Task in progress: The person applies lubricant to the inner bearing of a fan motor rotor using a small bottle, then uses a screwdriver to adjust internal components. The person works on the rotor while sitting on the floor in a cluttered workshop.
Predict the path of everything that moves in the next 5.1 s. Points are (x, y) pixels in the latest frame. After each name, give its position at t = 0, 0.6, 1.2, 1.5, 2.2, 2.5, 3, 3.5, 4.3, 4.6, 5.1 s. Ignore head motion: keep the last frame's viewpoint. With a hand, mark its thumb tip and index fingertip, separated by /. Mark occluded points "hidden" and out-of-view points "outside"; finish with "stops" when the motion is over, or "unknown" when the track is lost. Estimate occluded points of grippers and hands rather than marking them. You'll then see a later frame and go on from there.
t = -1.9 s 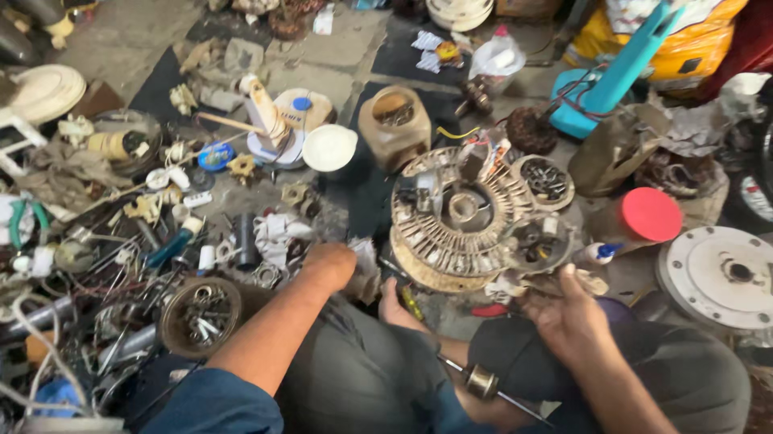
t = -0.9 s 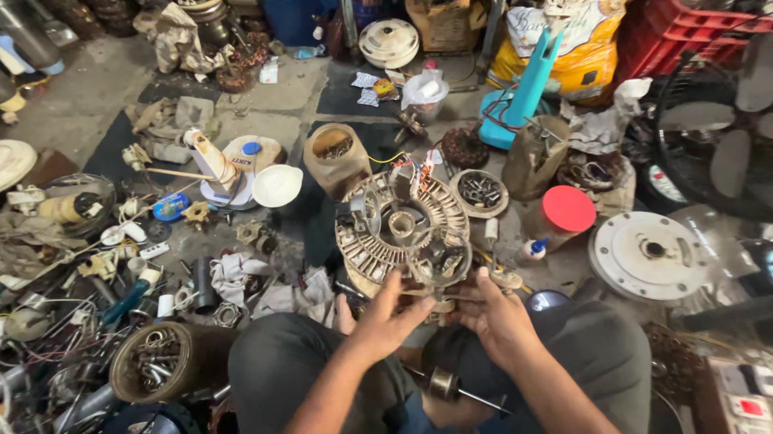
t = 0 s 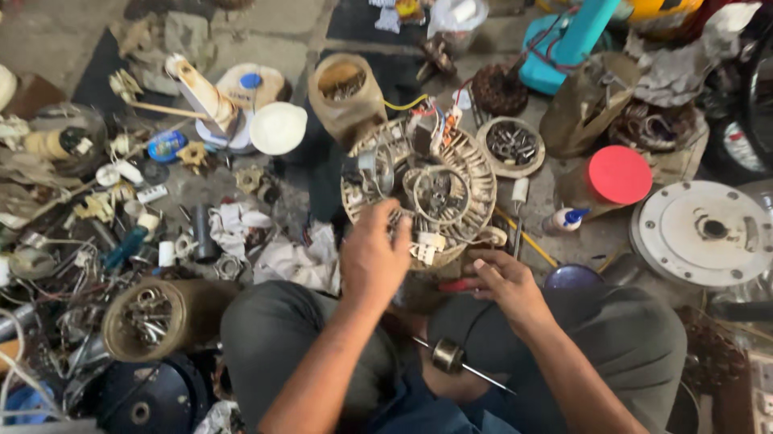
grey metal motor end cover with bushing: (377, 172) (342, 154) (331, 140) (339, 144) (371, 144) (365, 149) (367, 147) (382, 137) (390, 185) (390, 186) (393, 192)
yellow-handled screwdriver: (379, 287) (379, 287) (379, 287) (382, 281) (440, 302) (431, 299) (436, 289) (442, 289) (365, 232) (376, 231) (373, 223)
left hand: (406, 221)/(390, 202) (342, 168)/(329, 145) (273, 148)/(322, 138) (282, 147)/(328, 141) (304, 151)/(335, 139) (303, 147)/(342, 139) (304, 145)/(347, 140) (311, 143)/(353, 137) (338, 158)/(359, 157) (337, 164)/(351, 161) (347, 176)/(359, 172)
right hand: (478, 266)/(472, 257) (455, 297)/(456, 289) (399, 306)/(403, 291) (389, 294)/(393, 280) (429, 314)/(429, 291) (422, 310)/(436, 257) (438, 284)/(460, 243) (456, 269)/(462, 244) (369, 237)/(370, 214) (381, 234)/(384, 218) (398, 252)/(372, 216)

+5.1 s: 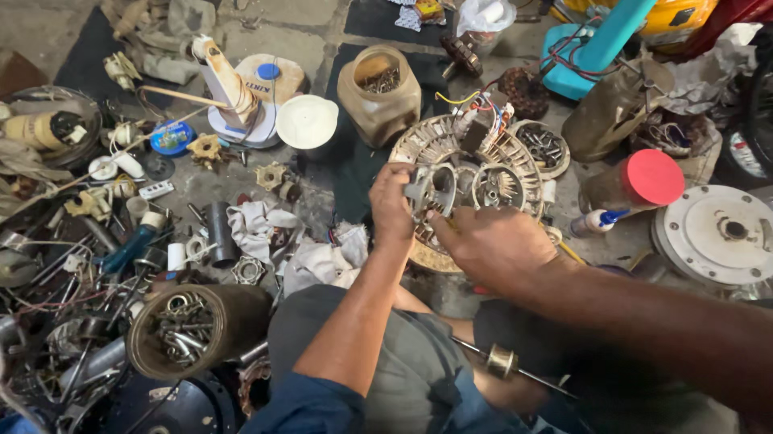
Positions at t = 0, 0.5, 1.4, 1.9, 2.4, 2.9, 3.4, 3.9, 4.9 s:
grey metal motor end cover with bushing: (432, 193) (438, 194) (438, 195) (440, 201) (443, 199) (447, 205) (445, 202) (444, 198) (440, 190)
yellow-handled screwdriver: (448, 222) (452, 222) (460, 223) (475, 200) (463, 195) hidden hidden hidden hidden
left hand: (402, 174)/(413, 170) (403, 176)/(416, 171) (405, 180)/(416, 175) (408, 175)/(424, 170) (413, 178)/(426, 173) (424, 181)/(435, 178) (420, 177)/(431, 177) (418, 175)/(428, 173) (407, 174)/(421, 174)
right hand: (469, 252)/(439, 215) (468, 249)/(461, 228) (458, 233)/(452, 219) (477, 214)/(477, 193) (473, 204)/(470, 199) (487, 215)/(481, 197) (481, 213)/(478, 197) (481, 203)/(468, 187) (464, 233)/(453, 216)

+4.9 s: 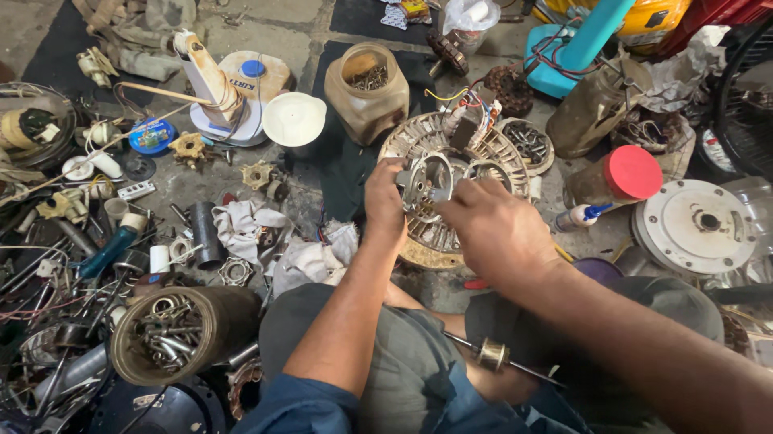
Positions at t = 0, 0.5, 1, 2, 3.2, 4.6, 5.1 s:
yellow-handled screwdriver: hidden hidden hidden hidden hidden (533, 194) (529, 212)
small metal bearing retainer plate: hidden hidden hidden hidden hidden (498, 152) (491, 181)
left hand: (394, 170)/(408, 170) (396, 171)/(410, 170) (402, 170)/(417, 170) (399, 170)/(417, 169) (401, 170)/(417, 166) (398, 163)/(421, 159) (392, 160)/(415, 156)
right hand: (455, 227)/(443, 210) (457, 229)/(456, 217) (446, 213)/(439, 195) (434, 215)/(425, 198) (434, 215)/(427, 199) (508, 152)/(503, 144) (503, 183)/(491, 171)

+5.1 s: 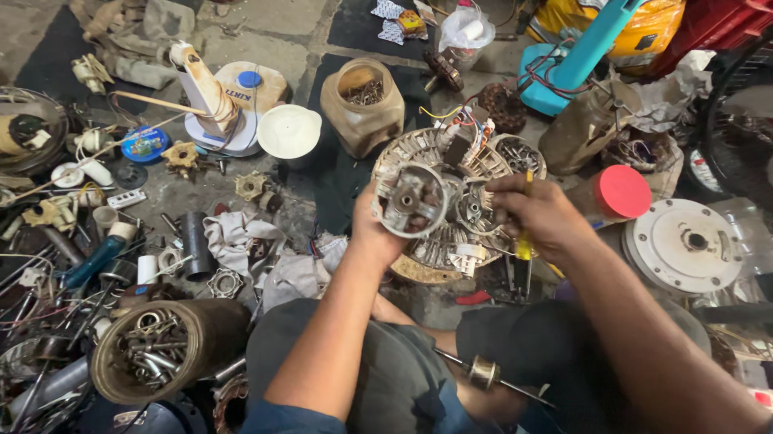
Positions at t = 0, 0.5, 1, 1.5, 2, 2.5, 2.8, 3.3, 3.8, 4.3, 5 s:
grey metal motor end cover with bushing: (411, 200) (404, 187) (406, 195) (409, 203) (421, 195) (425, 191) stops
yellow-handled screwdriver: (525, 229) (566, 354) (570, 358) (553, 276) (600, 242) (550, 258) (554, 230) hidden hidden hidden hidden
small white oil bottle with blue nozzle: (580, 232) (580, 232) (580, 232) (575, 232) (638, 183) (500, 195) (489, 179) (483, 176) (488, 187) (481, 179) (470, 183)
left hand: (390, 175)/(413, 171) (380, 173)/(396, 167) (381, 173)/(402, 167) (382, 179)/(405, 176) (393, 171)/(411, 167) (394, 170)/(415, 168) stops
right hand: (499, 199)/(487, 188) (542, 322)/(530, 316) (561, 316)/(559, 306) (553, 237)/(569, 241) (655, 181)/(628, 171) (532, 184)/(520, 188) (507, 175)/(513, 174) (497, 177)/(508, 171) (505, 189)/(515, 180) (498, 181)/(510, 167) (488, 187)/(503, 170)

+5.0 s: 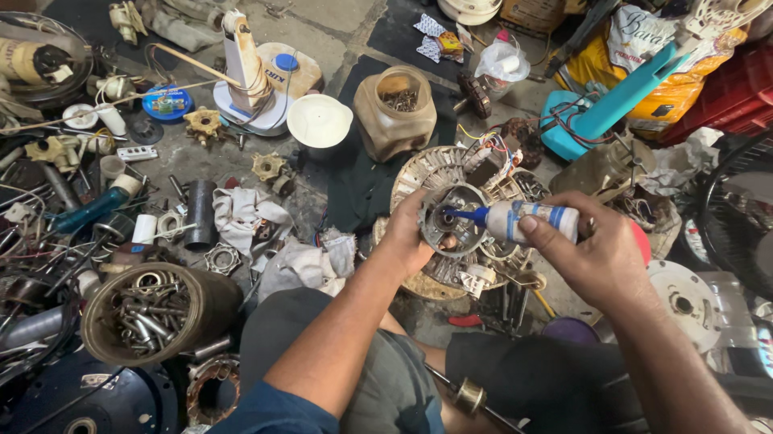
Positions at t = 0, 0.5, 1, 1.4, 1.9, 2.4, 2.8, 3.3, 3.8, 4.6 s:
grey metal motor end cover with bushing: (453, 219) (453, 221) (438, 221) (428, 219) (432, 224) (446, 227) (447, 213) (450, 206) (450, 207) (454, 215)
yellow-handled screwdriver: hidden hidden (594, 336) (584, 335) (574, 334) (516, 276) hidden hidden hidden hidden
small white oil bottle with blue nozzle: (527, 222) (540, 225) (650, 273) (574, 267) stops
small metal bearing retainer plate: hidden hidden hidden hidden hidden (502, 216) (460, 219) hidden hidden hidden
left hand: (427, 188)/(450, 193) (426, 189)/(450, 194) (420, 193)/(443, 194) (413, 190)/(440, 193) (419, 189)/(454, 189) (429, 193)/(455, 185) (417, 183)/(435, 180) (416, 184)/(435, 177) (417, 184)/(440, 174) (423, 188)/(442, 182)
right hand: (528, 228)/(541, 214) (544, 233)/(556, 218) (605, 276)/(609, 280) (542, 273)/(565, 277) (599, 280)/(612, 271) (516, 205)/(518, 216) (474, 209)/(485, 206) (440, 220)/(455, 219) (435, 225)/(452, 216) (443, 239)/(457, 208)

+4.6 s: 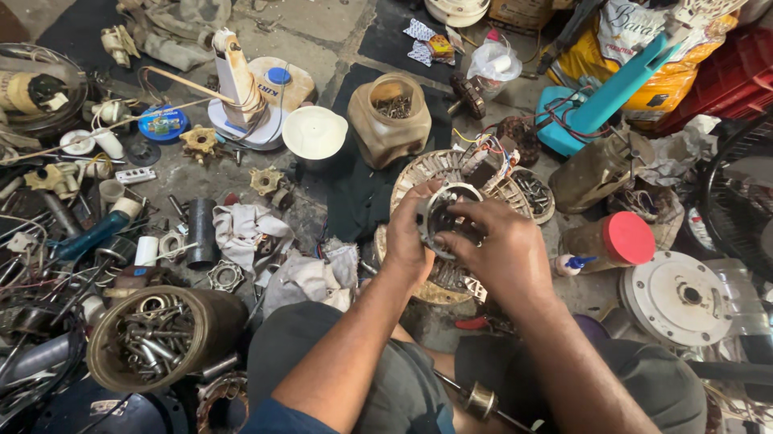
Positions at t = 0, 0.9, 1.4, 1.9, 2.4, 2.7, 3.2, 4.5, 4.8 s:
left hand: (419, 193)/(437, 186) (428, 191)/(450, 196) (434, 198)/(460, 203) (430, 195)/(459, 201) stops
right hand: (441, 243)/(453, 211) (530, 272)/(527, 265) (456, 248)/(451, 232) (463, 253)/(451, 234) (456, 254)/(453, 239) (453, 253)/(451, 235) (454, 249)/(447, 233) (452, 250)/(452, 235) (448, 247)/(452, 236)

